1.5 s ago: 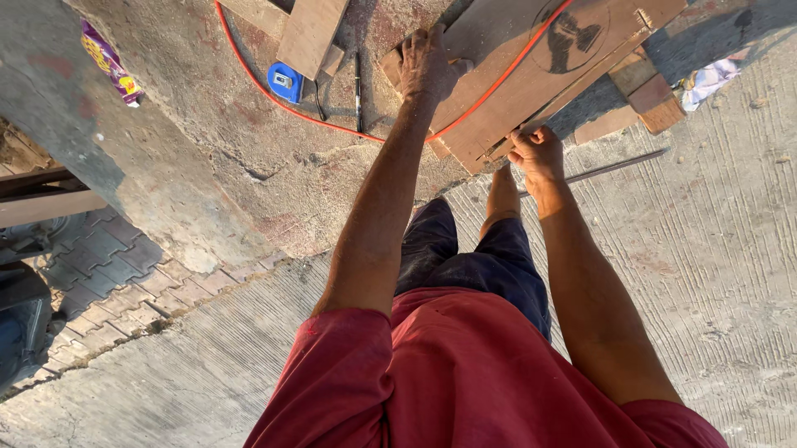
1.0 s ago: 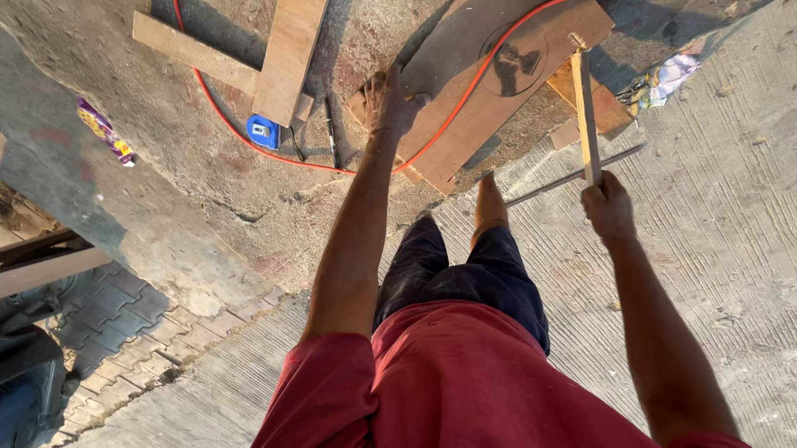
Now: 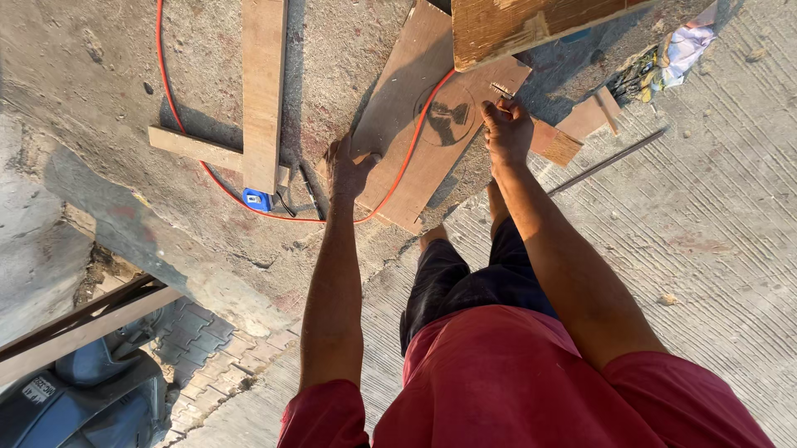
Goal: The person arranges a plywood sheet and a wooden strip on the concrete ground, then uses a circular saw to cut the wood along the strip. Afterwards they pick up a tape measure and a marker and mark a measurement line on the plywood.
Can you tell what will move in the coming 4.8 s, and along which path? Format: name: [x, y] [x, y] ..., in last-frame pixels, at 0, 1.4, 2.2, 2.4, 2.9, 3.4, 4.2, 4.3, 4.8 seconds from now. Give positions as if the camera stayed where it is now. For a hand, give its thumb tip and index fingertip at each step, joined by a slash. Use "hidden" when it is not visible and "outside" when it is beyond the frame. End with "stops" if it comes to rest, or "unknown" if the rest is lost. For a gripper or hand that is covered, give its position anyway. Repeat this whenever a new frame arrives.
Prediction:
notched plywood panel with round logo: [430, 118] [430, 118] [430, 118] [430, 118] [430, 118] [431, 114] [428, 153] [432, 167] [543, 244]
left hand: [379, 159]/[350, 131] [384, 157]/[355, 128] [382, 160]/[353, 132] [381, 162]/[352, 134] [382, 162]/[355, 131] [394, 156]/[366, 131] [374, 145]/[368, 140] [365, 140]/[360, 135] [394, 190]/[385, 167]
right hand: [483, 104]/[493, 106] [502, 114]/[517, 109] [493, 114]/[494, 115] [490, 112]/[495, 100] [497, 142]/[500, 130] [437, 159]/[451, 157] [434, 160]/[441, 153] [447, 175]/[454, 171] [559, 255]/[559, 239]

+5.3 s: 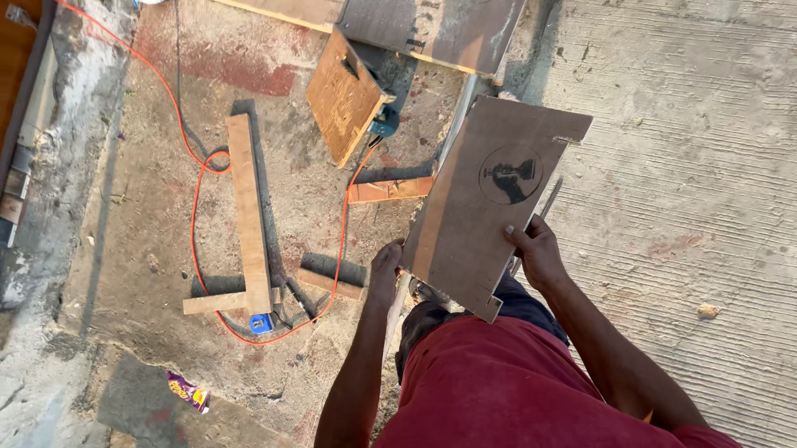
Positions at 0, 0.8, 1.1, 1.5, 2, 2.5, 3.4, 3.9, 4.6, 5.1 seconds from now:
notched plywood panel with round logo: [492, 202] [539, 133] [535, 115] [525, 60] outside outside outside outside outside outside
left hand: [397, 245]/[404, 237] [460, 185]/[462, 180] [461, 170]/[466, 170] [466, 137]/[477, 135] [475, 101]/[486, 99] [436, 86]/[452, 90] [441, 96]/[441, 98] [440, 96]/[443, 97] [445, 96]/[444, 95] [449, 89]/[443, 95]
right hand: [509, 228]/[509, 218] [550, 150]/[552, 146] [545, 126]/[548, 129] [565, 48]/[555, 48] outside outside outside outside outside outside

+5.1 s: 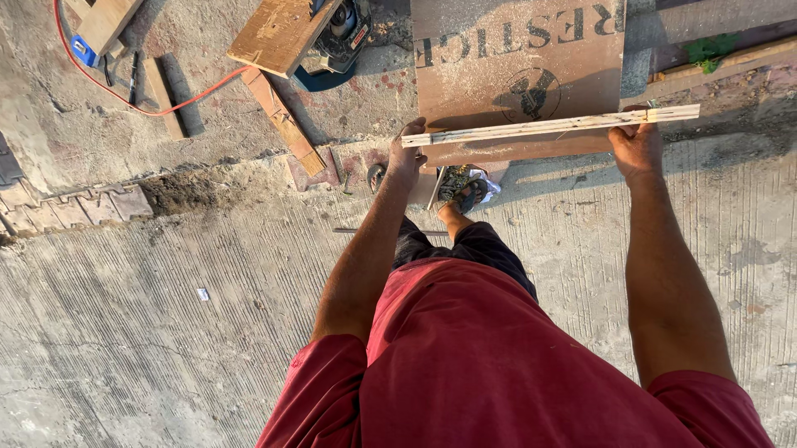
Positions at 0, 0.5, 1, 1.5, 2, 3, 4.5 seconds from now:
notched plywood panel with round logo: [545, 131] [547, 130] [548, 127] [552, 122] [550, 118] [533, 115] [533, 102]
left hand: [419, 123]/[425, 114] [420, 126]/[426, 116] [422, 124]/[428, 114] [421, 118]/[429, 111] [421, 119]/[430, 106] [412, 111]/[424, 107] [415, 102]/[427, 98]
right hand: [612, 127]/[620, 113] [614, 121]/[622, 109] [614, 121]/[623, 105] [614, 119]/[622, 98] [618, 123]/[631, 115] [557, 244]/[570, 226] [550, 257]/[560, 239]

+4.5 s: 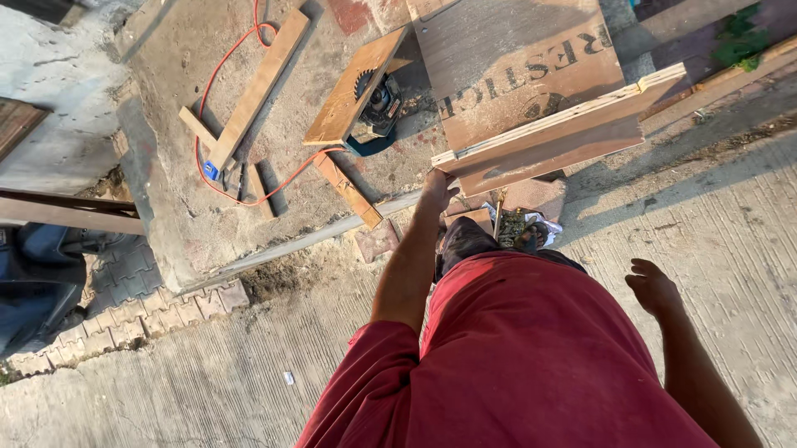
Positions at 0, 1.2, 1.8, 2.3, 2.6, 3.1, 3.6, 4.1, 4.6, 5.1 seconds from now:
notched plywood panel with round logo: [554, 128] [554, 133] [546, 134] [553, 131] [560, 127] [562, 129] [565, 117] [568, 129] [535, 143] [526, 99]
left hand: [449, 152]/[460, 148] [447, 157]/[457, 156] [443, 156]/[454, 157] [442, 152]/[454, 152] [450, 155]/[460, 153] [454, 155]/[459, 153] [461, 151]/[465, 148] [464, 154]/[469, 151] [463, 167]/[466, 162] [438, 270]/[433, 265]
right hand: [623, 273]/[631, 255] [622, 272]/[630, 254] [618, 274]/[624, 256] [625, 279]/[632, 260] [625, 279]/[632, 261] [625, 279]/[631, 261] [606, 285]/[617, 265] [583, 152]/[607, 110] [576, 139]/[575, 128] [560, 88]/[561, 74]

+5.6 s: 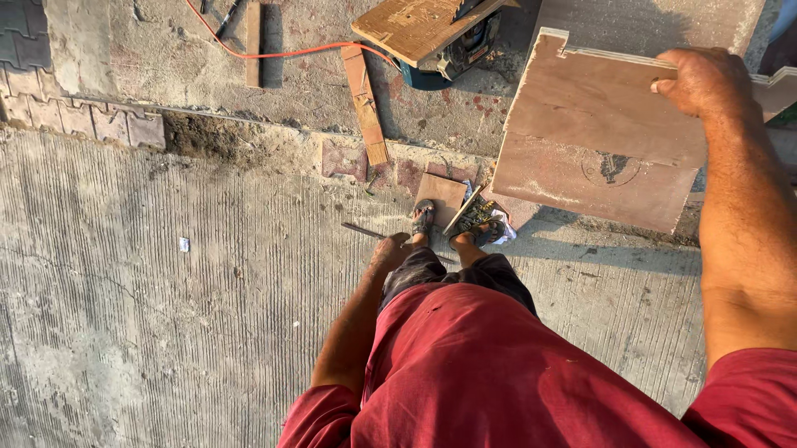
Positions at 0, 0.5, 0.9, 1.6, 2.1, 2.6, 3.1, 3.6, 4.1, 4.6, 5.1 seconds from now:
notched plywood panel with round logo: [635, 106] [603, 95] stops
blue and white tape measure: outside outside outside outside [230, 34] [349, 189] [404, 309] [481, 337] [518, 323] [541, 289] [619, 244]
black marker pen: [228, 17] [228, 17] [228, 17] [228, 17] [228, 17] [251, 21] [249, 2] [437, 270] [497, 285] [541, 238] [539, 207]
left hand: [415, 244]/[410, 232] [395, 253]/[390, 242] [344, 157]/[345, 148] outside [233, 28]/[224, 20] [252, 23]/[249, 12] [253, 19]/[253, 13] [443, 266]/[453, 264] [507, 320]/[511, 309] [550, 270]/[557, 266] [569, 224]/[569, 220]
right hand: [647, 89]/[658, 60] [583, 176]/[591, 145] [522, 287]/[535, 277] [408, 255]/[425, 249] [337, 175]/[349, 162] [349, 171]/[347, 171] [413, 283]/[409, 282] [493, 347]/[501, 326] [517, 324]/[533, 311] [563, 274]/[552, 263] [634, 235]/[610, 222]

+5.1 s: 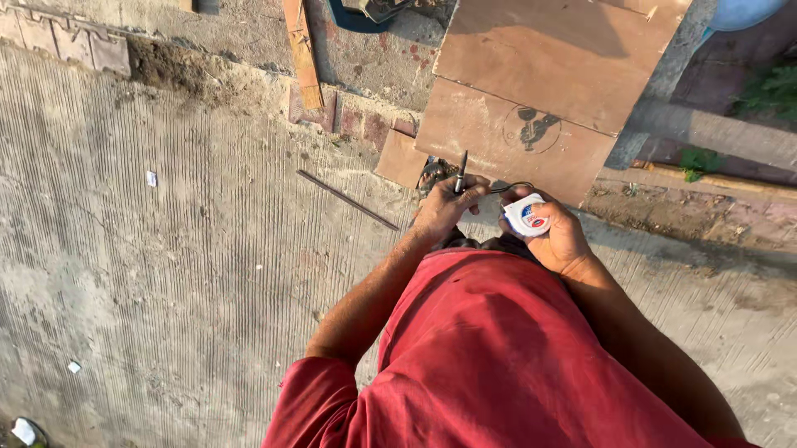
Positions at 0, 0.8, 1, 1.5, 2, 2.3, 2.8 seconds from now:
blue and white tape measure: [527, 215] [527, 210] [516, 185] [461, 135] [458, 125] [462, 96] [466, 100]
black marker pen: [461, 172] [486, 188] [453, 181] [408, 149] [404, 168] [405, 170] [407, 163]
left hand: [484, 191]/[488, 187] [513, 203]/[509, 206] [483, 195]/[480, 202] [440, 152]/[441, 141] [439, 161]/[438, 162] [435, 155]/[430, 159] [440, 150]/[432, 157]
right hand: [536, 208]/[519, 192] [519, 221]/[513, 193] [509, 192]/[504, 174] [460, 150]/[453, 128] [458, 134]/[455, 117] [463, 106]/[463, 87] [464, 106]/[468, 81]

